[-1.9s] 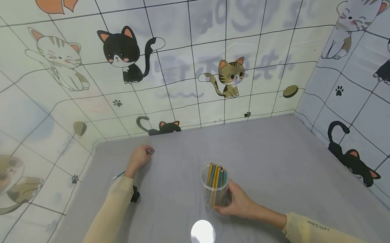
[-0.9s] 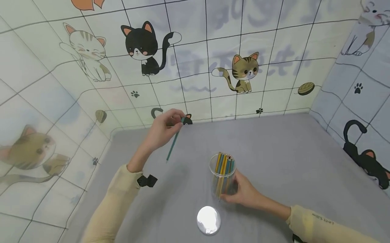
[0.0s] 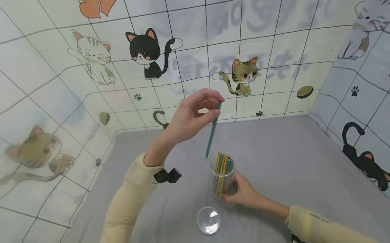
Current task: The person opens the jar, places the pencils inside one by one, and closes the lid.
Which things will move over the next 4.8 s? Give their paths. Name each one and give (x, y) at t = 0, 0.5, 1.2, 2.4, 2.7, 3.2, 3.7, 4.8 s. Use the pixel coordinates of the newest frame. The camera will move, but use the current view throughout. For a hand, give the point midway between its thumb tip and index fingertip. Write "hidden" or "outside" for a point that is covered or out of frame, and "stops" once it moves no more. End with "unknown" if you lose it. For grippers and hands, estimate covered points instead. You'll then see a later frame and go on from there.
teal pencil: (213, 130) (229, 140) (224, 155) hidden hidden hidden hidden hidden
left hand: (223, 107) (242, 121) (238, 139) (231, 143) (222, 143) (207, 149) (200, 167) (211, 207)

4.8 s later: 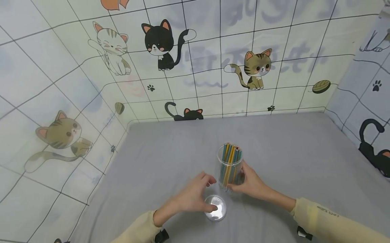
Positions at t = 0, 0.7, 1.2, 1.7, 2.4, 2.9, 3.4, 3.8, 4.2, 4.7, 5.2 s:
clear round jar lid: (215, 208) (215, 208) (207, 188) (223, 152) (231, 154) stops
left hand: (218, 196) (220, 209) (211, 188) (227, 151) (236, 154) (236, 155) (232, 151) (236, 152) (236, 150) (235, 153) (234, 155)

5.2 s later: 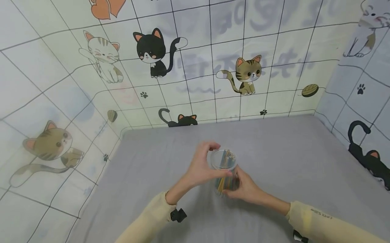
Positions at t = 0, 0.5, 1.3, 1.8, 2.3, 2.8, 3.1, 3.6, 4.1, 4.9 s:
left hand: (228, 160) (225, 158) (225, 156) (227, 154) (227, 151) (227, 153) (228, 152) (230, 153) stops

